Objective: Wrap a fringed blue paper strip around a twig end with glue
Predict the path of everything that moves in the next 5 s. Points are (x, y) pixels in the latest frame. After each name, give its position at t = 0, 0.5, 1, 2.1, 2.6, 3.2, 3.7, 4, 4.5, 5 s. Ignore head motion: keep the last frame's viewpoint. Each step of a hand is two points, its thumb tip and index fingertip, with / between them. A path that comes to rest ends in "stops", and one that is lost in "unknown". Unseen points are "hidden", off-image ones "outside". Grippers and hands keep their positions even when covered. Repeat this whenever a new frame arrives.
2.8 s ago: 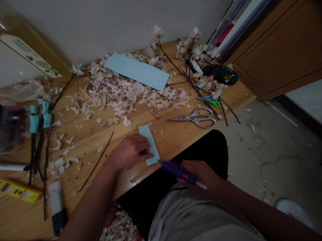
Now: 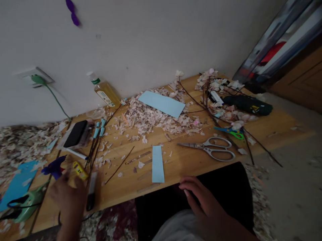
thin bare brown twig: (120, 165) (143, 160) (175, 153) (172, 141) (173, 141) (173, 145) (174, 144) stops
right hand: (187, 193)/(179, 189) (190, 215)/(179, 209) (179, 158)/(170, 153) (172, 144)/(164, 140) (172, 144)/(165, 139) (165, 149)/(160, 146) (167, 148)/(160, 146) stops

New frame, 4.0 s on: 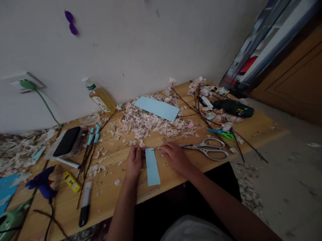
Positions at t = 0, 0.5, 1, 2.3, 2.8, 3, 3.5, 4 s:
thin bare brown twig: (171, 147) (171, 147) (172, 147) (171, 147) (172, 147) (172, 147) (172, 146) (172, 161)
left hand: (140, 147)/(141, 149) (143, 153)/(143, 147) (127, 146)/(128, 145) (133, 145)/(129, 146) (132, 147)/(128, 148) (129, 147)/(126, 152) (129, 146)/(129, 147) (154, 158)/(152, 159)
right hand: (165, 151)/(159, 149) (164, 151)/(159, 149) (165, 150)/(159, 149) (166, 150)/(159, 149) (165, 150)/(160, 149) (164, 150)/(160, 149) (165, 150)/(160, 148) (162, 162)/(159, 158)

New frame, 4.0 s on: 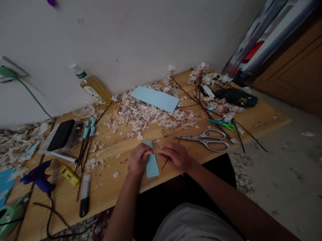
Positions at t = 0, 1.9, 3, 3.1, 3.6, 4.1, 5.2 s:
thin bare brown twig: (171, 154) hidden (167, 138) stops
left hand: (153, 150)/(150, 152) (133, 141)/(138, 139) (145, 146)/(145, 144) (144, 145)/(144, 144) (146, 141)/(145, 137) (148, 142)/(148, 141) (148, 142)/(147, 142)
right hand: (161, 155)/(157, 151) (240, 188)/(235, 185) (157, 143)/(155, 141) (157, 142)/(154, 140) (156, 142)/(154, 140) (156, 142)/(152, 139) (155, 142)/(155, 142)

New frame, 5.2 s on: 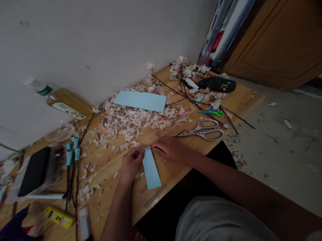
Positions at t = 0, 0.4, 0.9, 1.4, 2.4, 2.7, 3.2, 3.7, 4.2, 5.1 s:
narrow light blue paper strip: (151, 169) (150, 169) (150, 169) (154, 169) (154, 170) (153, 170) (155, 169) stops

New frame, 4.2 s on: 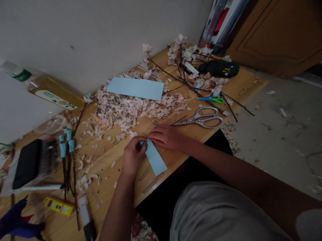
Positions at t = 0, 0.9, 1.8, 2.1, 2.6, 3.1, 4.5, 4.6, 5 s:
narrow light blue paper strip: (155, 157) (154, 157) (155, 156) (156, 156) (158, 154) (158, 151) (155, 153) stops
right hand: (151, 140)/(148, 139) (151, 140)/(149, 139) (152, 140)/(152, 140) (151, 140)/(148, 139) (151, 139)/(150, 138) (152, 138)/(150, 137) (172, 135)/(166, 129) (170, 136)/(164, 132) (171, 136)/(165, 134)

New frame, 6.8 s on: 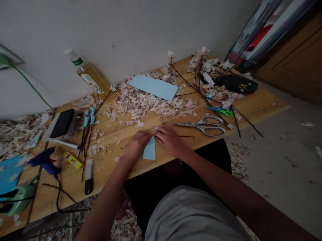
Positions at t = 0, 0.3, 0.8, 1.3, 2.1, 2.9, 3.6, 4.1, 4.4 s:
narrow light blue paper strip: (149, 149) (151, 149) (150, 151) (147, 152) (149, 154) (148, 156) (144, 156) stops
thin bare brown twig: (172, 136) (172, 136) (173, 138) (173, 141) (173, 145) (172, 149) hidden hidden hidden
left hand: (150, 139)/(153, 137) (152, 138)/(153, 137) (152, 141)/(154, 140) (149, 143)/(153, 140) (150, 146)/(151, 143) (150, 150)/(151, 147) (147, 149)/(150, 148) (146, 152)/(148, 150) (145, 154)/(148, 150)
right hand: (155, 138)/(153, 137) (155, 139)/(153, 138) (155, 141)/(154, 140) (154, 143)/(154, 143) (153, 146)/(153, 145) (153, 150)/(153, 148) (151, 152)/(151, 151) (150, 152)/(150, 151) (151, 154)/(151, 154)

